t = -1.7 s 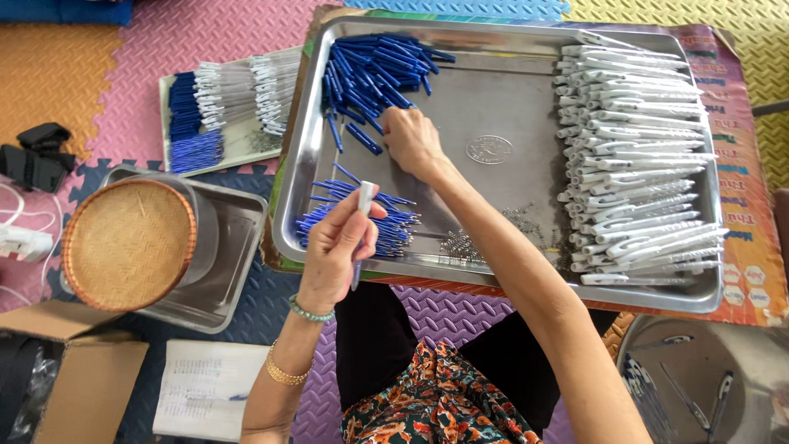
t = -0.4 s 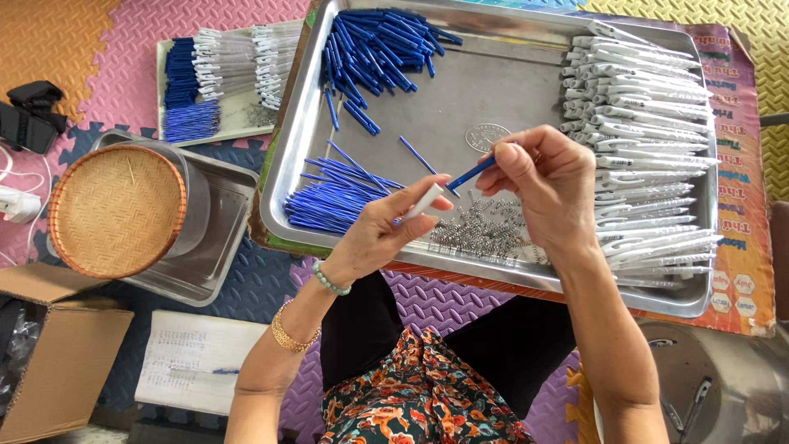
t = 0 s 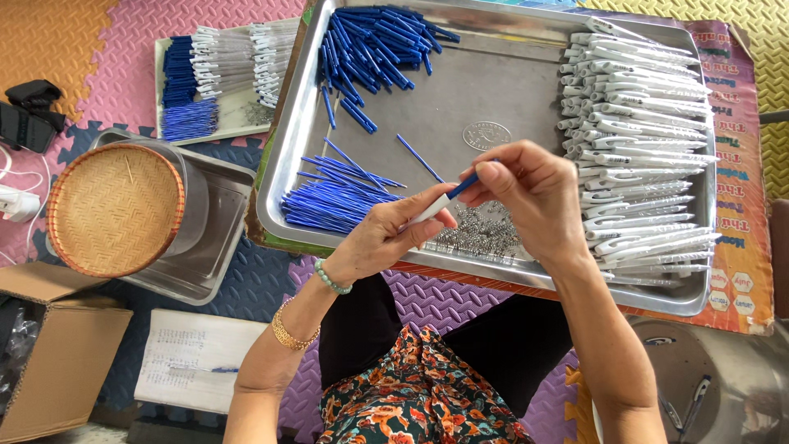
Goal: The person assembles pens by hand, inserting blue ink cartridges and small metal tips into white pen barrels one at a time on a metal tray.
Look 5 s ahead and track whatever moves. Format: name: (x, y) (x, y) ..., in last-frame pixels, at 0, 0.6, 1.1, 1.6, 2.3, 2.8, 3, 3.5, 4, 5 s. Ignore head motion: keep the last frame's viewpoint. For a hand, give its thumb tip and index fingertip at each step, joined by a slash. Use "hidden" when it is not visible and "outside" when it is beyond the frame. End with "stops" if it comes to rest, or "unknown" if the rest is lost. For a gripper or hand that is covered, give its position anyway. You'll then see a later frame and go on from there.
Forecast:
white pen barrel: (425, 215) (431, 216) (444, 212) (466, 219) (472, 229) (464, 239) (464, 242) (468, 246) (480, 237) (525, 277)
dark blue pen plunger: (467, 184) (468, 193) (470, 190) (491, 199) (508, 205) (513, 212) (509, 215) (499, 226) (508, 216) hidden
left hand: (437, 230)/(452, 186) (433, 233)/(453, 195) (438, 217)/(463, 191) (458, 222)/(486, 207) (462, 232)/(487, 216) (456, 243)/(480, 219) (457, 249)/(481, 218) (458, 253)/(483, 222) (471, 243)/(501, 230) (512, 276)/(523, 297)
right hand: (484, 163)/(480, 162) (466, 182)/(467, 179) (483, 189)/(474, 178) (488, 190)/(482, 187) (526, 186)/(512, 188) (552, 186)/(544, 188) (539, 195)/(534, 194) (506, 210)/(520, 200) (534, 227)/(514, 212) (554, 280)/(550, 262)

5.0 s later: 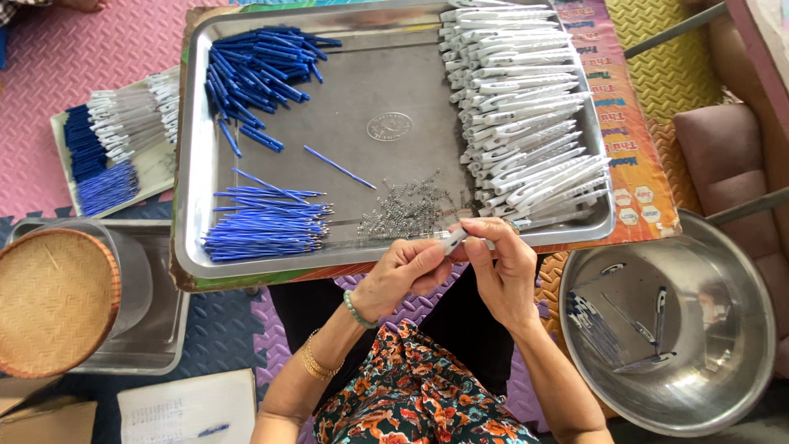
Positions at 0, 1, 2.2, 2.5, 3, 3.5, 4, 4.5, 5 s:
white pen barrel: (449, 243) (587, 325) hidden hidden hidden hidden hidden hidden hidden
thin blue ink cartridge: (339, 166) (339, 166) (346, 196) (345, 165) (330, 148) (338, 147) (336, 143) (352, 153) (348, 161)
small metal spring: hidden hidden hidden hidden hidden (402, 187) (387, 185) (391, 192) (389, 201)
left hand: (440, 246)/(456, 263) (327, 201)/(331, 173) (344, 201)/(356, 188) (353, 182)/(354, 172) (339, 151)/(343, 146) (345, 149)/(351, 146) (342, 145)/(348, 142) (362, 161)/(369, 156) (357, 169)/(363, 162)
right hand: (470, 238)/(464, 223) (588, 331)/(586, 324) (408, 176)/(410, 166) (410, 181)/(408, 172) (412, 176)/(411, 168) (404, 187)/(409, 172) (388, 194)/(388, 184) (446, 194)/(446, 171) (560, 205)/(544, 175)

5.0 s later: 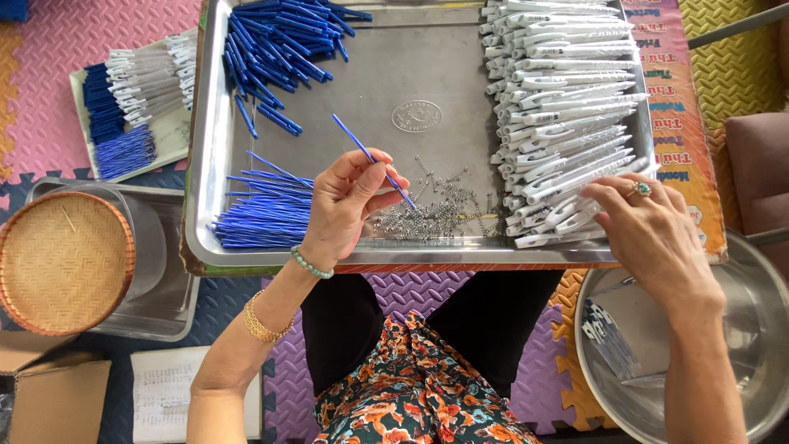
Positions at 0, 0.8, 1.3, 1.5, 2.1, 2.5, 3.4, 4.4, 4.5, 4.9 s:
thin blue ink cartridge: (374, 162) (354, 153) (339, 156) (335, 155) hidden hidden hidden hidden hidden hidden
white pen barrel: (592, 210) (435, 228) (425, 231) (420, 227) (361, 199) (281, 202) (341, 198) (372, 225) stops
dark blue pen plunger: hidden hidden hidden hidden hidden hidden (376, 116) (392, 174) stops
left hand: (383, 172)/(390, 163) (364, 159)/(372, 149) (351, 163)/(361, 150) (353, 165)/(360, 150) (366, 205)/(357, 171) (274, 183)/(274, 145) (346, 206)/(353, 168) (372, 219)/(393, 193) stops
right hand: (599, 223)/(585, 189) (443, 243)/(439, 227) (425, 240)/(421, 224) (419, 237)/(416, 222) (362, 219)/(360, 200) (348, 91)/(344, 79) (357, 159)/(354, 132) (380, 177)/(388, 172) (382, 175)/(386, 169) (377, 183)/(379, 166)

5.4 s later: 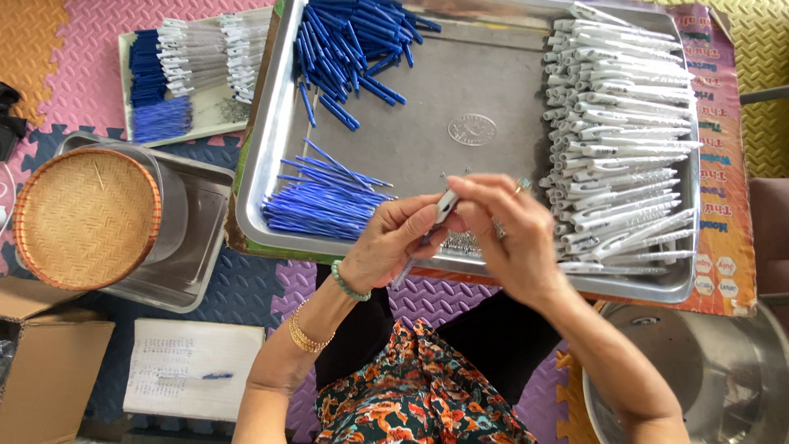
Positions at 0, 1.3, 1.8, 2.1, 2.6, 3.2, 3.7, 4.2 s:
white pen barrel: (433, 224) (450, 234) (449, 235) (449, 236) (452, 238) (453, 242) (455, 238) (461, 234)
left hand: (433, 210)/(456, 194) (445, 230)/(470, 201) (444, 230)/(470, 203) (443, 234)/(469, 208) (446, 235)/(470, 210) (447, 236)/(471, 210) (451, 229)/(475, 211) (455, 220)/(482, 204)
right hand: (467, 201)/(454, 181) (504, 165)/(504, 170) (497, 187)/(503, 171) (494, 192)/(487, 178) (486, 197)/(487, 180) (495, 201)/(490, 187) (489, 200)/(487, 187) (489, 212)/(476, 204)

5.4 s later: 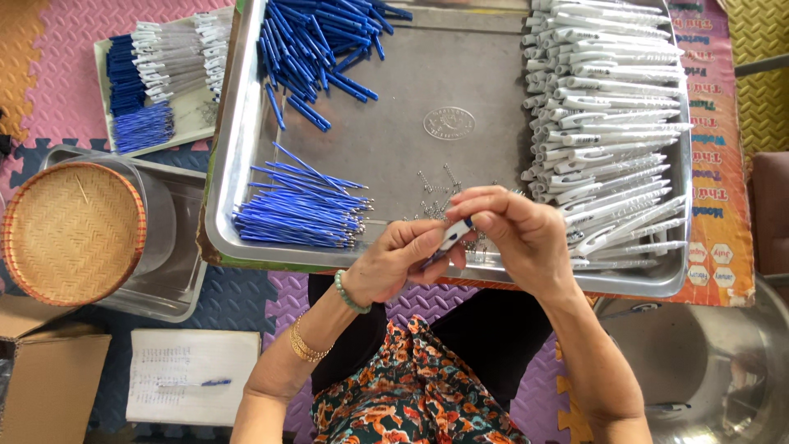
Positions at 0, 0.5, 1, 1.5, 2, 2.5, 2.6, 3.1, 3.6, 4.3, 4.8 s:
white pen barrel: (446, 243) (447, 250) (454, 250) (455, 245) (466, 257) (492, 281) (499, 286) (560, 346) (616, 353) hidden hidden
dark blue pen plunger: (469, 222) hidden hidden hidden (491, 234) (542, 285) (553, 295) (605, 346) hidden hidden hidden
left hand: (439, 231)/(467, 220) (439, 239)/(471, 229) (444, 252)/(471, 228) (448, 245)/(475, 221) (462, 261)/(488, 263) (483, 283)/(498, 300) (489, 291)/(503, 308) (542, 359)/(558, 349) (447, 365)/(446, 350) (300, 165)/(305, 143) (311, 168)/(306, 162)
right hand: (471, 215)/(457, 215) (473, 229)/(457, 232) (468, 234)/(469, 226) (467, 233)/(469, 222) (503, 247)/(494, 224) (521, 284)/(515, 260) (524, 294)/(518, 268) (600, 350)/(559, 333) (616, 346)/(620, 340) (606, 243)/(607, 238) (440, 169)/(450, 161)

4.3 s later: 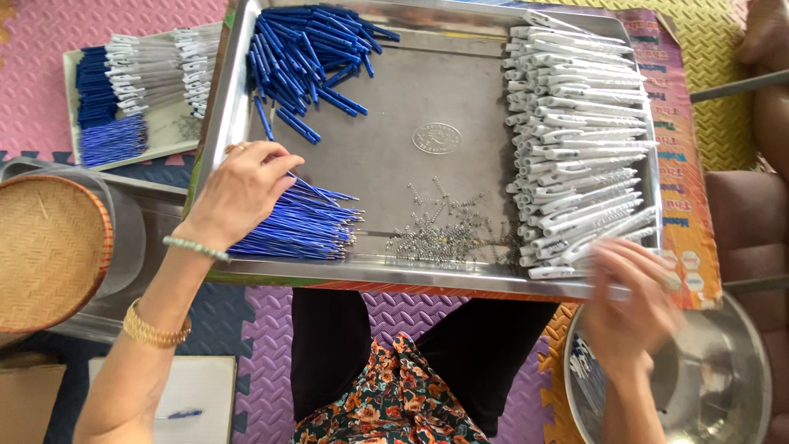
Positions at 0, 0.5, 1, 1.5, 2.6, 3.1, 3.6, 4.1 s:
thin blue ink cartridge: hidden (315, 188) (328, 182) (358, 200) (385, 214) (402, 195) (385, 172) (368, 160)
small metal spring: hidden hidden (418, 199) (410, 207) (415, 223) (439, 224) (439, 209) (420, 204)
left hand: (292, 182)/(298, 160) (301, 185)/(296, 180) (321, 182)/(318, 179) (353, 197)/(356, 197) (385, 205)/(387, 213) (433, 227)/(448, 212) (411, 193)/(420, 181) (396, 186)/(401, 169)
right hand: (598, 257)/(600, 252) (431, 187)/(441, 179) (424, 199)/(427, 193) (415, 214)/(413, 209) (421, 225)/(422, 221) (437, 235)/(452, 223) (603, 177)/(598, 149) (596, 184)/(600, 158)

